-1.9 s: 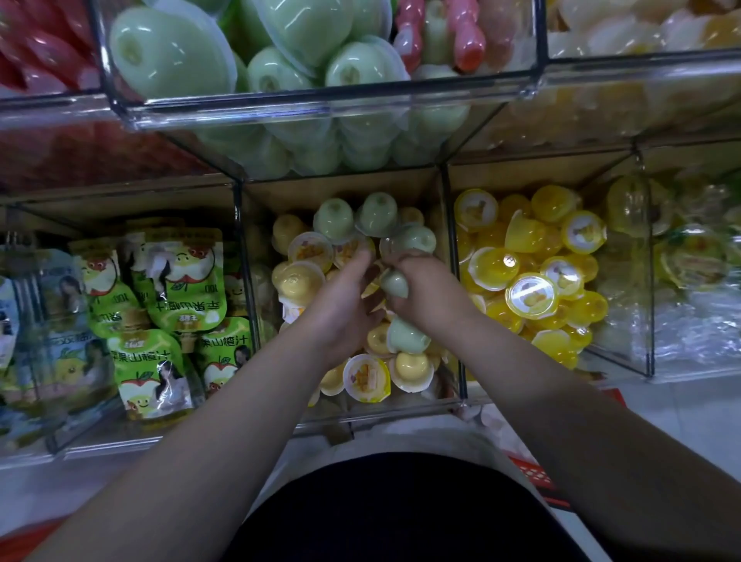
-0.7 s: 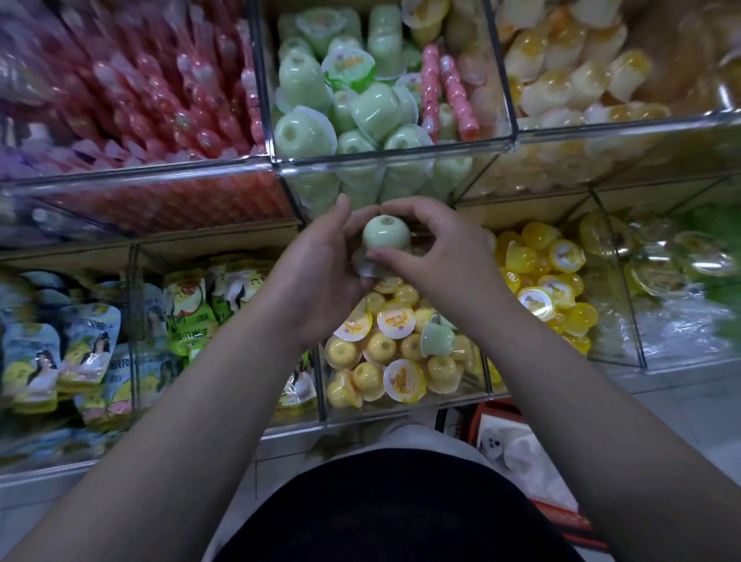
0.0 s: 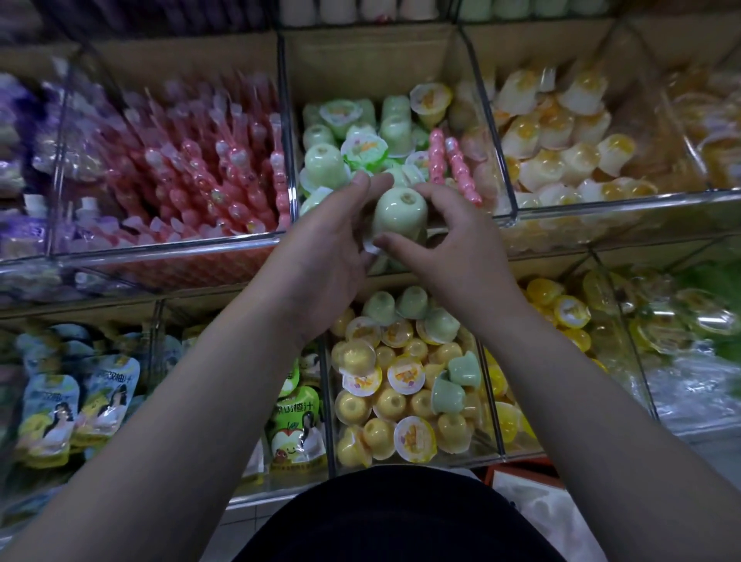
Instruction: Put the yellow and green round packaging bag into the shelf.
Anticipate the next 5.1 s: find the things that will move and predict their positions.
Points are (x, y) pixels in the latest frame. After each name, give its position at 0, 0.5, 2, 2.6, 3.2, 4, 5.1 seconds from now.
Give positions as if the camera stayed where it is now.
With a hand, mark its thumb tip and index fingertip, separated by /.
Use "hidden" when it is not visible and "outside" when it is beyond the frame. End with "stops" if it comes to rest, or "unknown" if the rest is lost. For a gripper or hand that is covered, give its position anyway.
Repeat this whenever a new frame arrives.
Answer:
green jelly cup: (399, 217) (387, 139) (386, 187) (365, 191) stops
left hand: (365, 181)/(399, 184) (357, 107)/(370, 109) (365, 115)/(356, 110) (345, 125)/(345, 115) (342, 126)/(343, 114) (353, 129)/(368, 119) (363, 258)/(385, 247)
right hand: (372, 232)/(396, 195) (366, 157)/(385, 115) (368, 176)/(387, 159) (357, 201)/(359, 159) (350, 198)/(356, 160) (448, 128)/(411, 131) (435, 263)/(409, 264)

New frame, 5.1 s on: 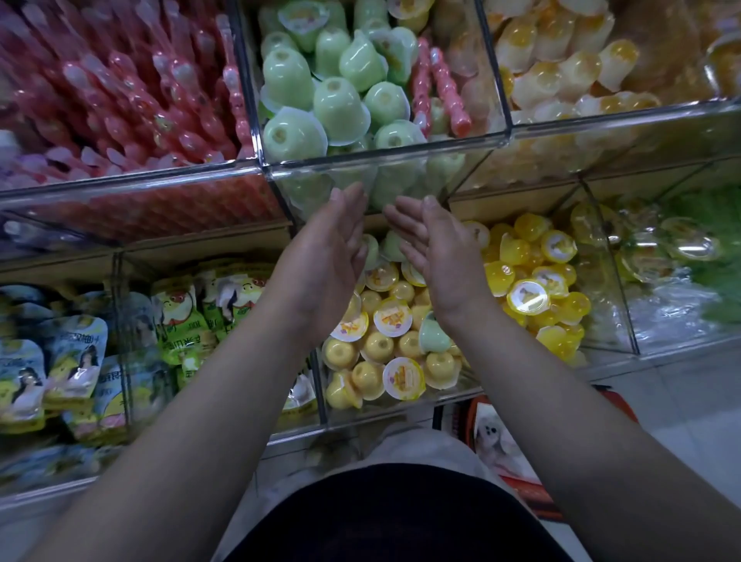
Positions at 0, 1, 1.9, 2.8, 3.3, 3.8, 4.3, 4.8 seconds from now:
green jelly cup: (368, 250) (365, 245) (384, 290) (365, 272) (358, 197) (391, 75) (359, 11) outside
left hand: (341, 190)/(365, 180) (351, 239)/(356, 231) (366, 273)/(383, 276) (321, 238)/(358, 251) (307, 156)/(351, 170) (332, 57)/(359, 69) outside outside
right hand: (421, 194)/(393, 198) (378, 227)/(374, 238) (381, 303)/(380, 276) (355, 286)/(365, 245) (341, 215)/(358, 160) (368, 87)/(391, 40) (344, 22)/outside (290, 2)/outside

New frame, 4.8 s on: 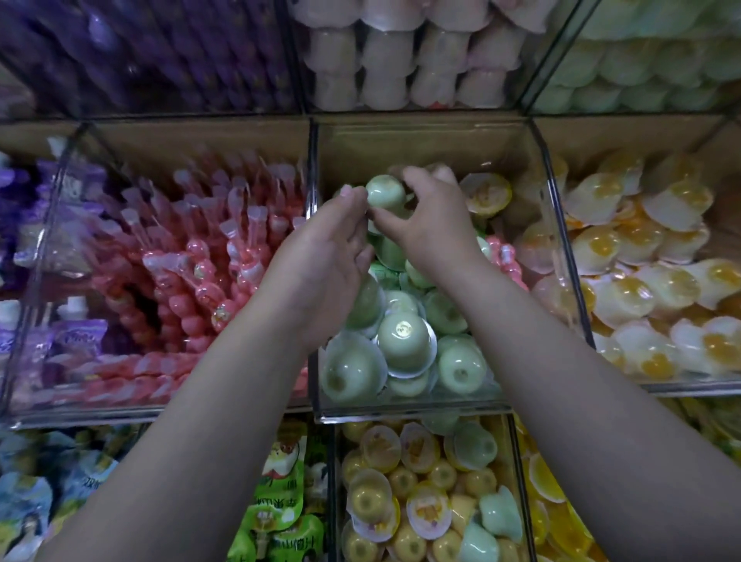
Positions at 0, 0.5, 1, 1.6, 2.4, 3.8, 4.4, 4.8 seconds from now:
pink beaded jelly stick: (494, 248) (494, 248) (494, 248) (494, 248) (480, 277) (312, 306) (289, 285) hidden
left hand: (356, 190)/(362, 188) (349, 180)/(361, 185) (396, 255)/(389, 224) (487, 299)/(472, 270) (519, 254)/(538, 263) (213, 287)/(270, 272) (202, 276)/(257, 272) (210, 267)/(270, 255)
right hand: (368, 207)/(387, 171) (377, 203)/(391, 167) (440, 239)/(437, 210) (530, 290)/(513, 261) (497, 248)/(470, 258) (308, 316)/(282, 270) (292, 301)/(278, 281) (306, 267)/(296, 252)

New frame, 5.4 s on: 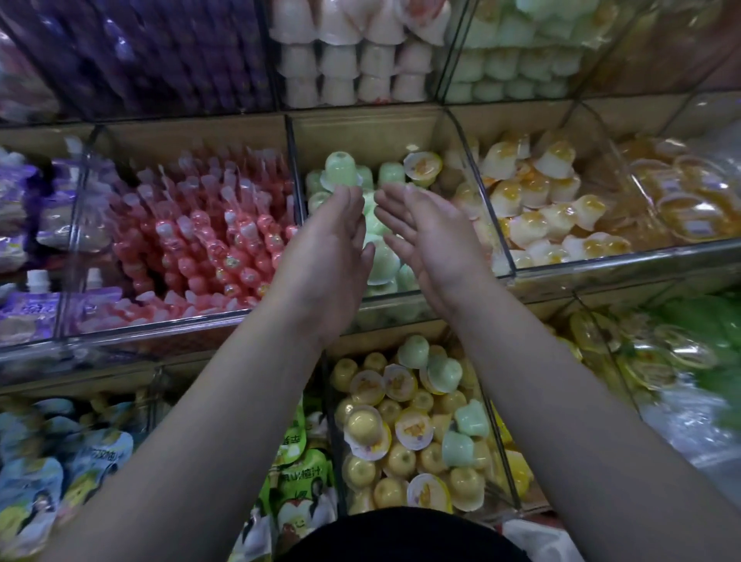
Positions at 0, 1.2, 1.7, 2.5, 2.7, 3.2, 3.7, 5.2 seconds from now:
pink beaded jelly stick: hidden (449, 202) (441, 216) (351, 214) (311, 215) (264, 216) (264, 244) hidden
left hand: (343, 186)/(360, 186) (445, 199)/(467, 204) (432, 188)/(460, 196) (316, 191)/(362, 188) (276, 196)/(329, 195) (238, 207)/(279, 200) (252, 216)/(294, 237) (412, 146)/(430, 152)
right hand: (397, 188)/(380, 185) (437, 197)/(429, 199) (450, 203)/(442, 189) (351, 208)/(349, 189) (313, 214)/(311, 192) (273, 220)/(259, 203) (258, 201)/(252, 206) (434, 150)/(423, 152)

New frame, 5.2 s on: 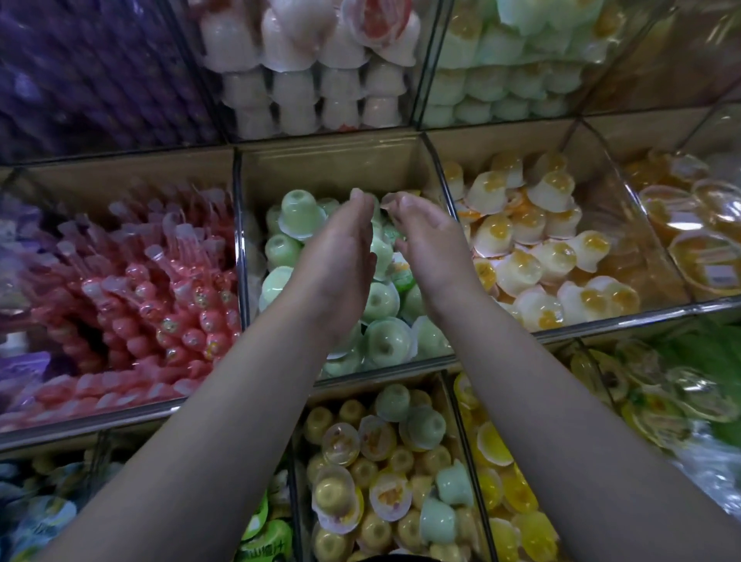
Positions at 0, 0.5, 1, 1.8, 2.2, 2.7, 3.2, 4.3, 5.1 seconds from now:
yellow jelly cup: (394, 203) (394, 203) (395, 202) (396, 205) (410, 223) (434, 323) (437, 400) (397, 479) (390, 492)
left hand: (368, 197)/(393, 199) (386, 175)/(412, 183) (382, 165)/(403, 183) (380, 178)/(406, 187) (384, 198)/(412, 202) (414, 308)/(437, 296) (400, 385)/(420, 364) (384, 486)/(403, 487) (391, 472)/(399, 469)
right hand: (398, 197)/(389, 194) (400, 184)/(408, 189) (387, 194)/(418, 188) (395, 189)/(391, 191) (434, 201)/(408, 201) (482, 290)/(414, 283) (472, 368)/(416, 396) (387, 489)/(393, 457) (407, 449)/(413, 434)

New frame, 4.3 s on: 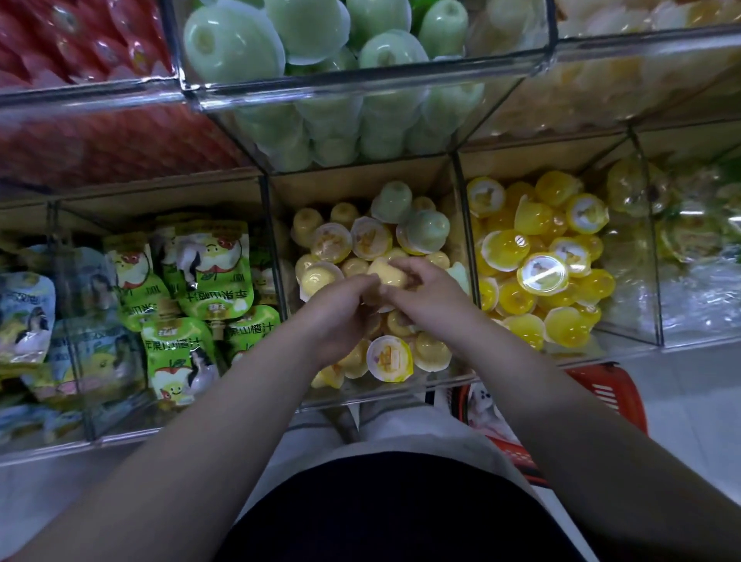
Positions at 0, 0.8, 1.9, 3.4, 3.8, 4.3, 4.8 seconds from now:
yellow jelly cup: (388, 277) (379, 289) stops
green jelly cup: (391, 202) (391, 202) (385, 219) (484, 25) outside (461, 10) (454, 18)
left hand: (374, 281)/(393, 284) (382, 267)/(391, 264) (372, 205)/(380, 189) (443, 34)/outside (436, 3)/outside (421, 32)/outside (430, 21)/(426, 45)
right hand: (377, 282)/(385, 258) (401, 248)/(409, 235) (373, 233)/(382, 204) (459, 63)/outside (467, 0)/outside (468, 35)/outside (464, 30)/(435, 2)

